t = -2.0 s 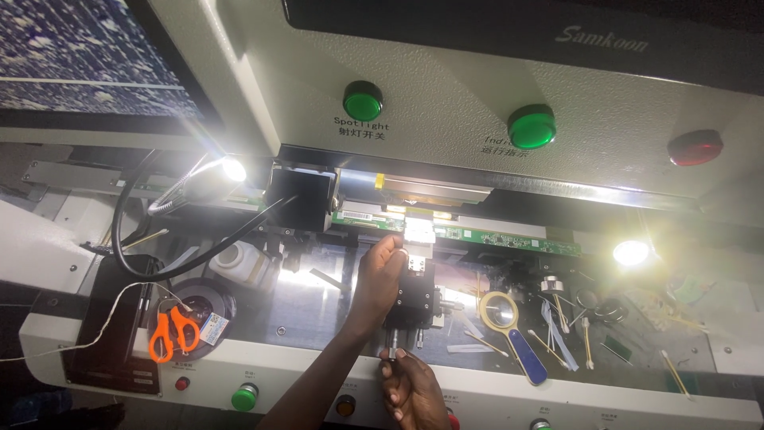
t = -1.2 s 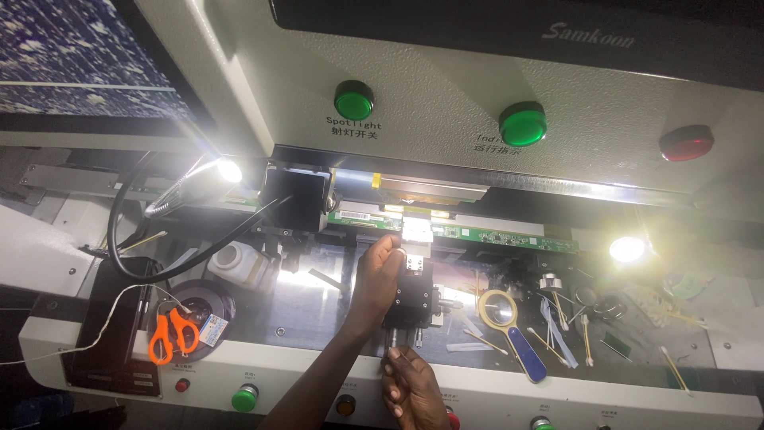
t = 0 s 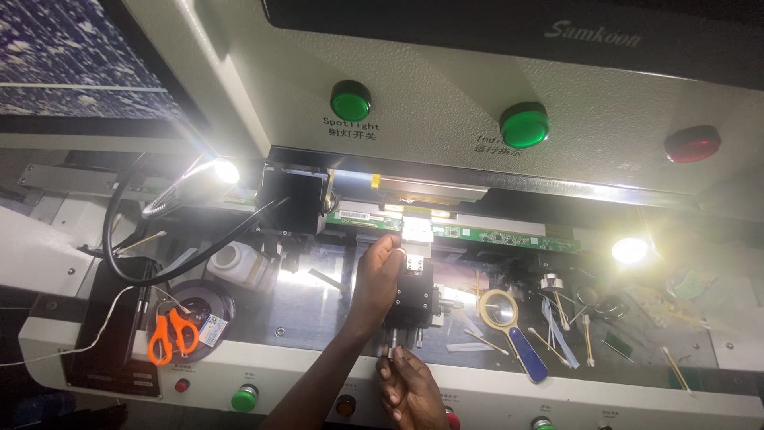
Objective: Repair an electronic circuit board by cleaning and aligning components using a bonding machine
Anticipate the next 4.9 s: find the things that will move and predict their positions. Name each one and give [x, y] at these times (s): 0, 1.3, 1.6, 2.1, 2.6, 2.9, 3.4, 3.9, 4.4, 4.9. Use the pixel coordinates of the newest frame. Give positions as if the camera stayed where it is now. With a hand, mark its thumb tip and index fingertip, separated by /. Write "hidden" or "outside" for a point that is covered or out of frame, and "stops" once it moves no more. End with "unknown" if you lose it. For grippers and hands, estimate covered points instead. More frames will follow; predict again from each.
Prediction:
right hand: [398, 348]/[385, 356] [460, 303]/[451, 303] [460, 295]/[459, 326] [460, 294]/[459, 324] [458, 297]/[454, 310] [460, 297]/[457, 320] [462, 296]/[465, 324] [455, 301]/[451, 315] [458, 301]/[450, 303] [457, 298]/[454, 306]

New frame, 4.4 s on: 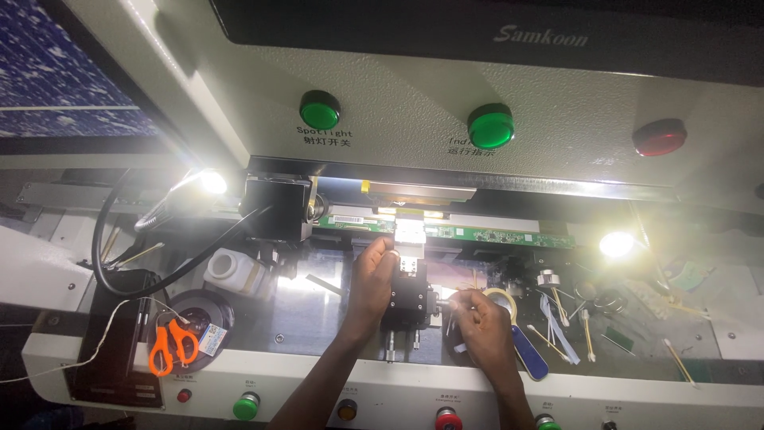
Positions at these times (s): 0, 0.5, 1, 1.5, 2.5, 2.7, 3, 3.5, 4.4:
left hand: [392, 258]/[396, 267] [391, 259]/[395, 266] [394, 255]/[395, 267] [393, 254]/[393, 267] [393, 255]/[400, 261] [392, 255]/[401, 261] [391, 258]/[402, 251] [383, 270]/[378, 250] [345, 355]/[347, 339]
right hand: [452, 301]/[445, 303] [452, 297]/[450, 306] [448, 303]/[443, 305] [449, 304]/[444, 306] [453, 297]/[450, 323] [450, 299]/[445, 303] [461, 308]/[458, 296] [497, 337]/[494, 325] [464, 352]/[470, 358]

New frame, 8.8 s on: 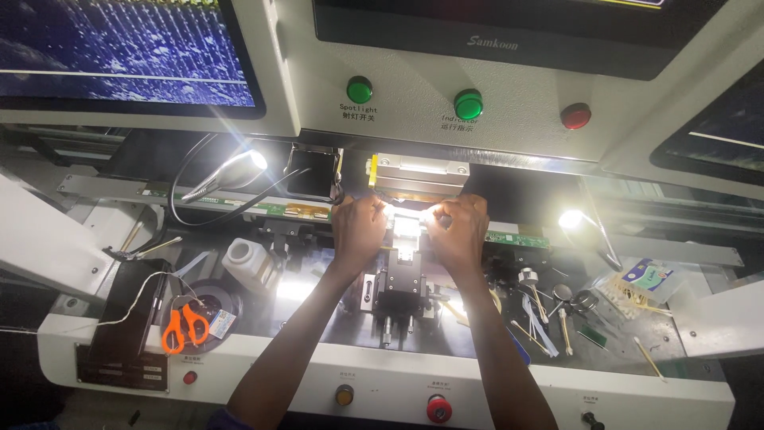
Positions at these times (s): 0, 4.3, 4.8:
right hand: [430, 217]/[435, 221] [461, 293]/[454, 297] [453, 294]/[445, 296]

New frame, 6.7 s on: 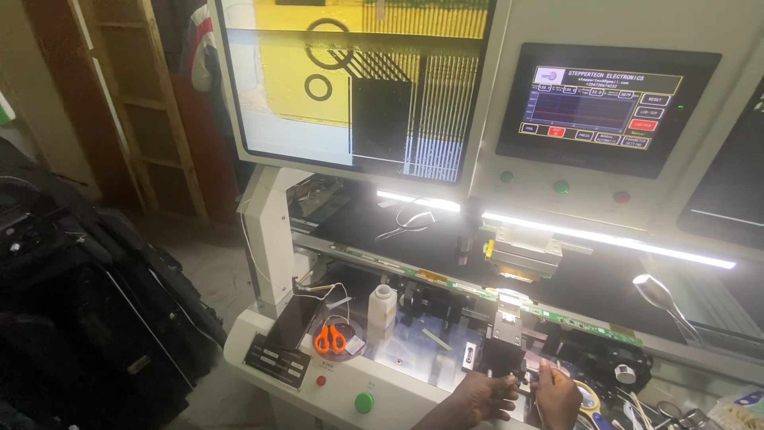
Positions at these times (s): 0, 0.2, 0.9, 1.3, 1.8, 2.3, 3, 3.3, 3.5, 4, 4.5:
left hand: [516, 377]/[516, 389] [517, 377]/[516, 389] [517, 382]/[515, 386] [515, 380]/[514, 389] [515, 381]/[515, 392] [490, 377]/[496, 396] [497, 379]/[495, 392] stops
right hand: [545, 363]/[533, 378] [545, 370]/[535, 373] [550, 371]/[545, 385] [557, 371]/[550, 383] [555, 368]/[552, 386] stops

